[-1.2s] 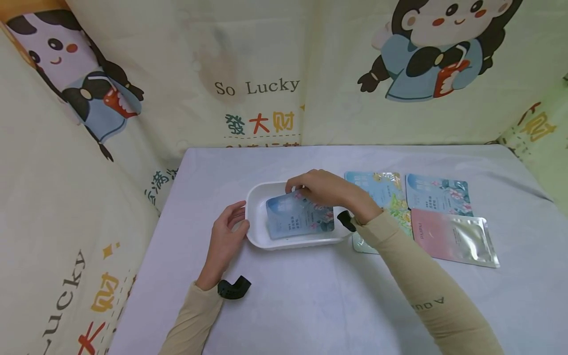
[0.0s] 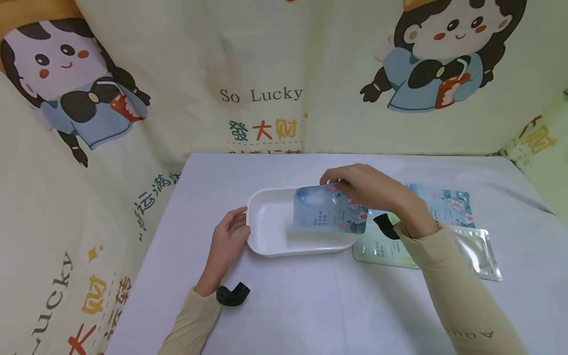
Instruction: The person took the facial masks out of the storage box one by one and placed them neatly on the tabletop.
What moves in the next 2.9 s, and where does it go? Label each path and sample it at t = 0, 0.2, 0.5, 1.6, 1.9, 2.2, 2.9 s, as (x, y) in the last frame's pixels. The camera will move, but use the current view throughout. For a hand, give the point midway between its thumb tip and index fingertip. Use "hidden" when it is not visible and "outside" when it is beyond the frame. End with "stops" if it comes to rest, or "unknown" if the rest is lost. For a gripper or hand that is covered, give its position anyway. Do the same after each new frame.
blue floral facial mask packet: (329, 210) (336, 211) (350, 220) (385, 254) (387, 263) (391, 274) (393, 289)
right hand: (328, 189) (335, 191) (350, 200) (382, 234) (384, 242) (384, 252) (384, 269)

